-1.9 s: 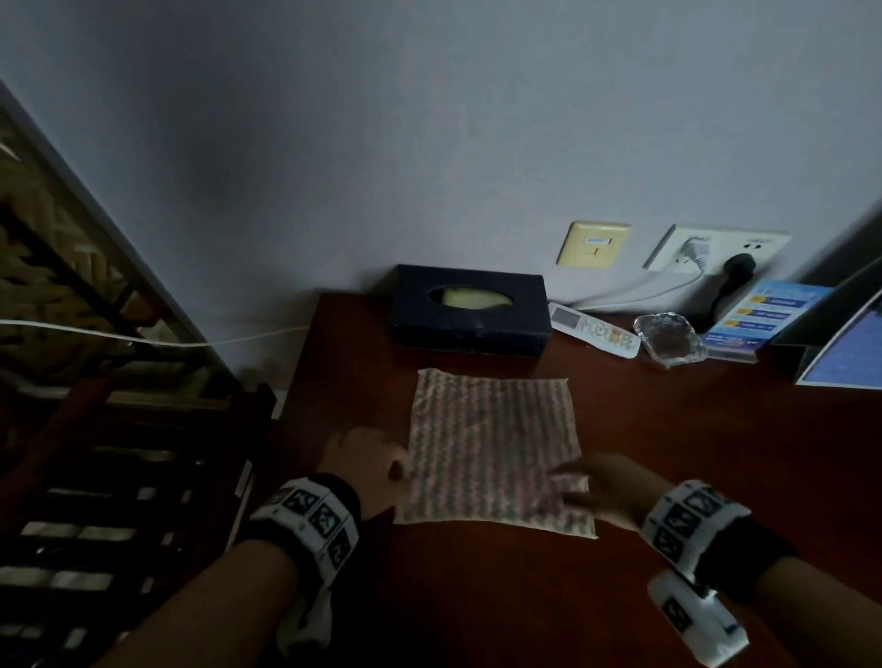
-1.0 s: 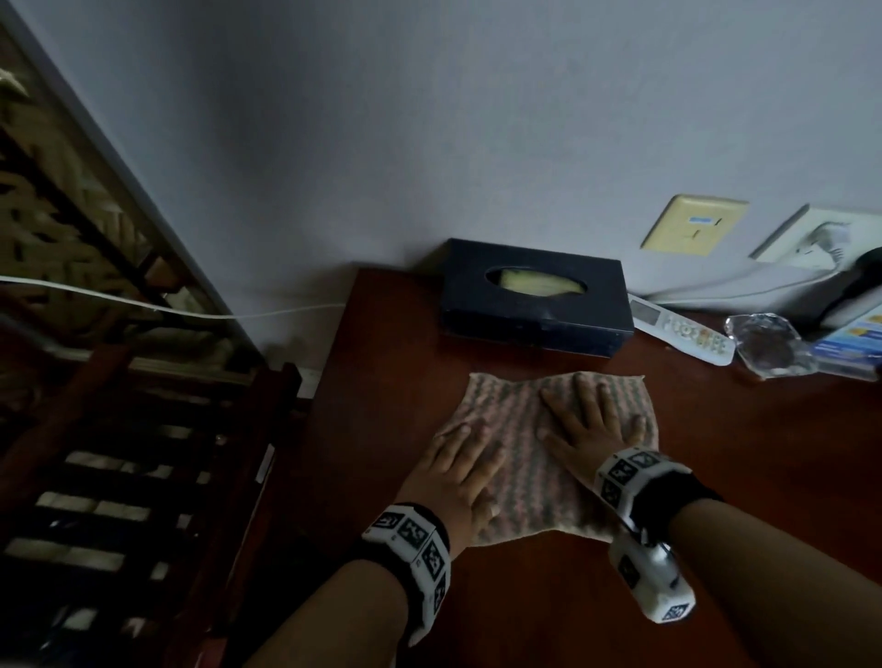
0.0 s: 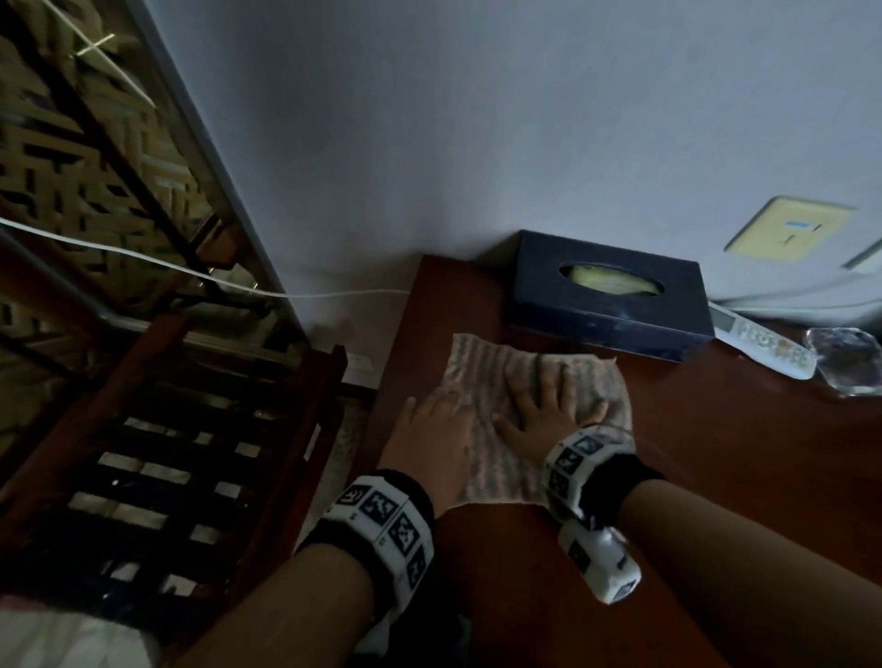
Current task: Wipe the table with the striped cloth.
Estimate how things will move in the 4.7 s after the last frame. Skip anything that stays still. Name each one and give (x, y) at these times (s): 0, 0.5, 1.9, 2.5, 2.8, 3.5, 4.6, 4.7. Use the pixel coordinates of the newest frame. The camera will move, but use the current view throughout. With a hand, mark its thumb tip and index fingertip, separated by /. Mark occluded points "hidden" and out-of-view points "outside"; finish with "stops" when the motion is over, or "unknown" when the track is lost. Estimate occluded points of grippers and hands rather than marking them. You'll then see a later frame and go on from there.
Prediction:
striped cloth: (531, 420) (542, 446) (602, 539) (601, 442) (575, 440) (589, 637) outside outside
left hand: (467, 434)/(476, 390) (527, 436)/(512, 389) (504, 482)/(486, 415) (511, 499)/(486, 427) (508, 499)/(486, 429) (509, 500)/(488, 423) outside outside
right hand: (491, 417)/(505, 369) (519, 443)/(528, 396) (520, 554)/(527, 486) (527, 450)/(543, 394) (503, 462)/(510, 412) (496, 666)/(511, 574) outside outside

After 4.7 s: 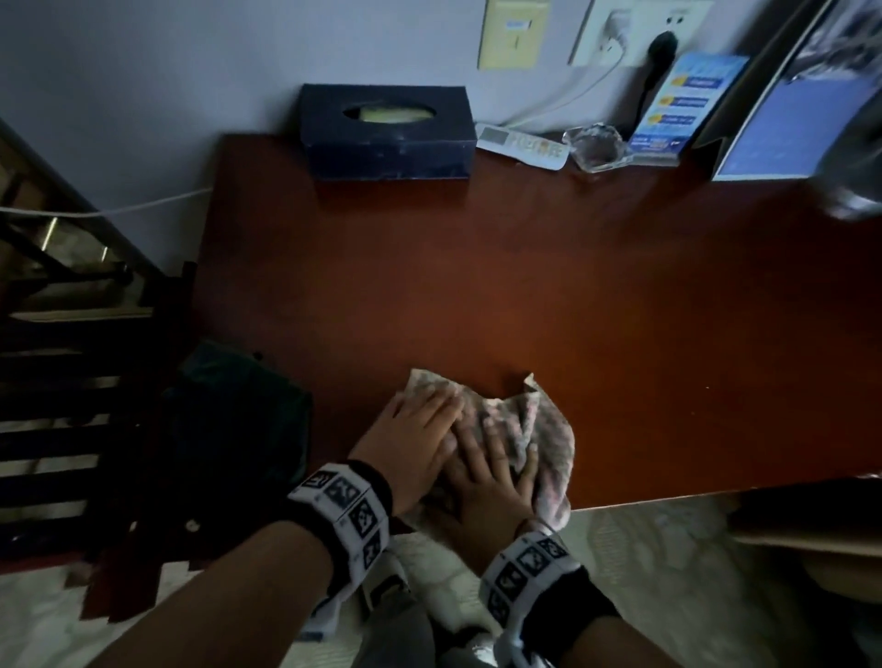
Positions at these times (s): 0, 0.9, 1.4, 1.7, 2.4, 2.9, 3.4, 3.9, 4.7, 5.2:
striped cloth: (485, 455) (522, 447) (541, 399) (525, 306) (510, 232) (540, 228) (510, 318) (514, 228) (583, 248) (499, 309)
left hand: (456, 433)/(462, 389) (407, 293)/(393, 255) (407, 296)/(391, 262) (407, 297)/(391, 262) (408, 298)/(391, 260) (408, 297)/(389, 256) (408, 299)/(391, 262) (408, 298)/(387, 255) (409, 300)/(388, 256) (408, 300)/(392, 264)
right hand: (410, 498)/(431, 428) (464, 486)/(484, 428) (466, 407)/(491, 357) (455, 322)/(475, 281) (451, 237)/(465, 210) (476, 224)/(503, 196) (461, 377)/(467, 310) (456, 263)/(467, 209) (535, 251)/(561, 208) (455, 352)/(464, 281)

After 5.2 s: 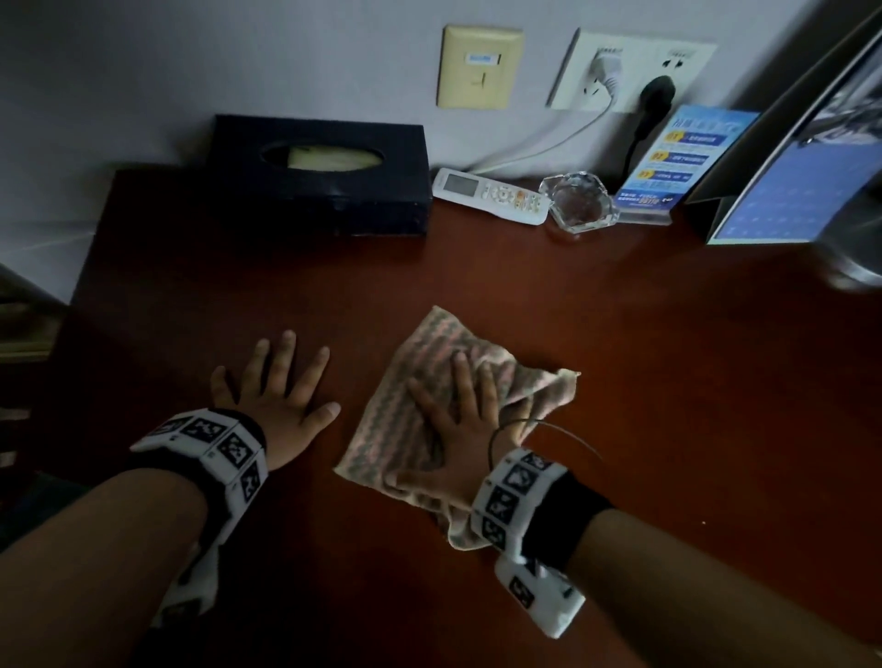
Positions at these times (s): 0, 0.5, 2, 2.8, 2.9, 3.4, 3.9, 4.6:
striped cloth: (452, 420) (563, 283) (518, 590) (535, 434) (553, 508) (599, 310) (649, 362) (661, 613)
left hand: (338, 402)/(322, 349) (339, 401)/(323, 346) (429, 394)/(414, 347) (429, 393)/(413, 347) (428, 392)/(413, 348) (425, 397)/(409, 349) (427, 394)/(413, 348) (427, 390)/(412, 348)
right hand: (393, 481)/(410, 380) (497, 303)/(530, 247) outside/(461, 565) (489, 489)/(489, 400) (517, 590)/(501, 484) (552, 333)/(555, 277) (589, 391)/(606, 324) outside/(617, 558)

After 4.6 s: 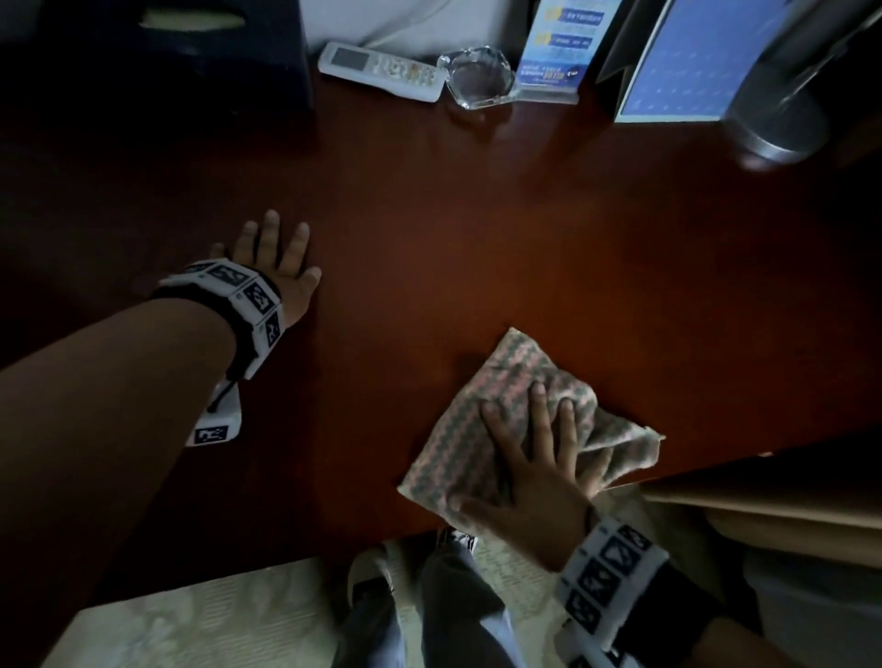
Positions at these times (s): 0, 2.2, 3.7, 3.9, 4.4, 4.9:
striped cloth: (521, 438) (541, 407) (606, 203) (617, 237) (503, 274) (466, 274)
left hand: (314, 266)/(300, 229) (314, 272)/(299, 228) (316, 263)/(299, 223) (316, 263)/(299, 222) (326, 254)/(304, 217) (517, 310)/(506, 259)
right hand: (447, 502)/(486, 398) (458, 406)/(507, 345) (549, 217)/(563, 175) (558, 227)/(590, 189) (444, 271)/(457, 210) (586, 282)/(596, 237)

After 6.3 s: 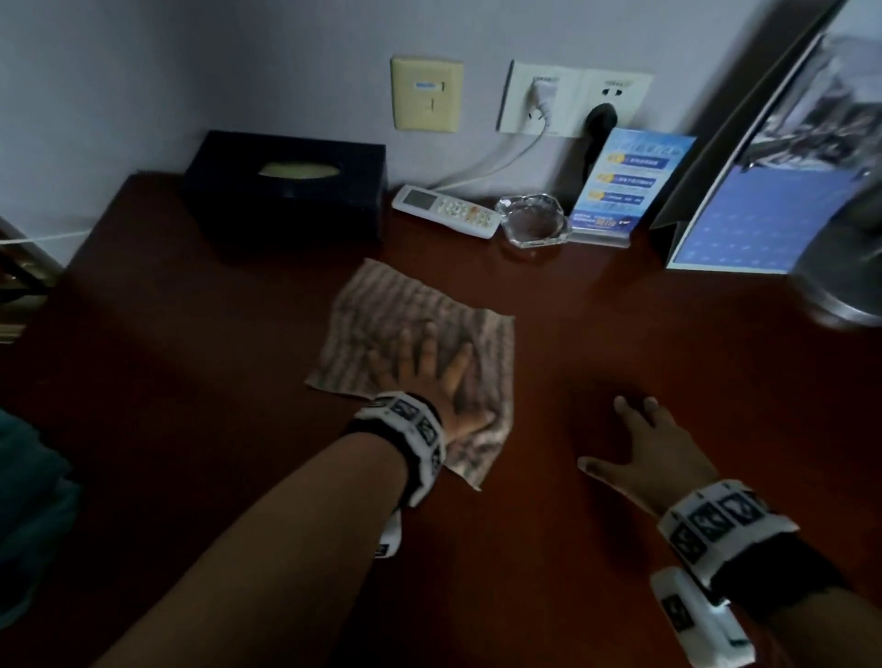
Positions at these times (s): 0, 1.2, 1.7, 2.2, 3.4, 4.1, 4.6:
striped cloth: (419, 361) (665, 410) (637, 376) (639, 350) (738, 343) (671, 399) (646, 476)
left hand: (497, 413)/(469, 344) (523, 335)/(530, 296) (529, 347)/(523, 299) (532, 346)/(524, 300) stops
right hand: (577, 455)/(621, 391) (604, 414)/(626, 357) (577, 378)/(569, 320) (564, 336)/(590, 291) (681, 327)/(680, 313) (605, 385)/(628, 330) (569, 469)/(591, 405)

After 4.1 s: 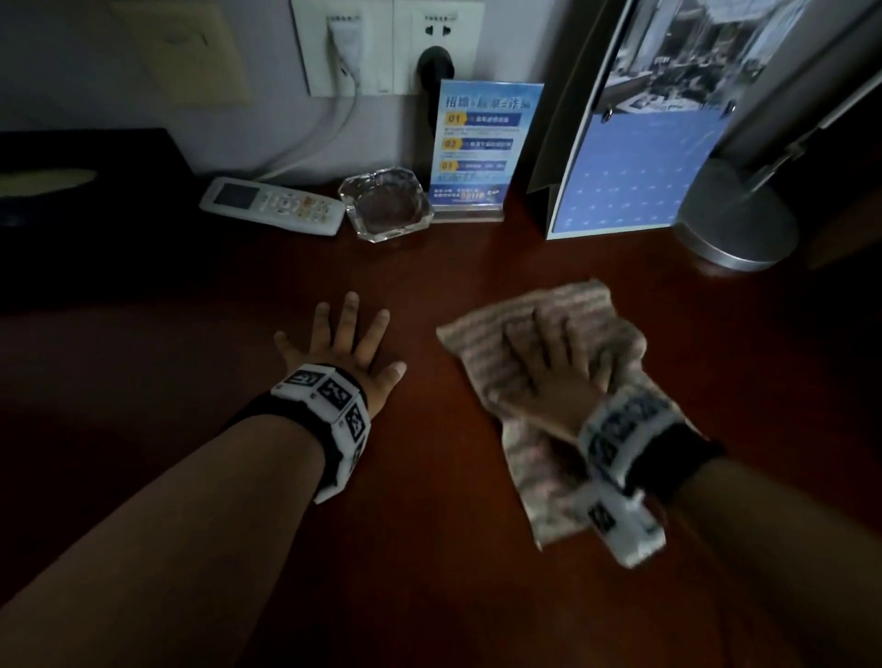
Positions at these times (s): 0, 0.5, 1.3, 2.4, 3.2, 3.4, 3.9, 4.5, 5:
striped cloth: (558, 399) (532, 505) (528, 459) outside (642, 623) (687, 599) (649, 509) (608, 366) (667, 366)
left hand: (402, 359)/(381, 307) (403, 359)/(384, 307) (424, 374)/(420, 318) (462, 465)/(451, 400) (466, 465)/(455, 402) (470, 465)/(456, 398) (498, 372)/(481, 323) (488, 372)/(471, 323) (489, 372)/(472, 321)
right hand: (487, 397)/(509, 323) (447, 514)/(471, 426) (431, 466)/(454, 384) outside/(457, 631) (548, 616)/(579, 517) (595, 556)/(629, 480) (557, 480)/(588, 403) (545, 349)/(557, 297) (615, 360)/(621, 297)

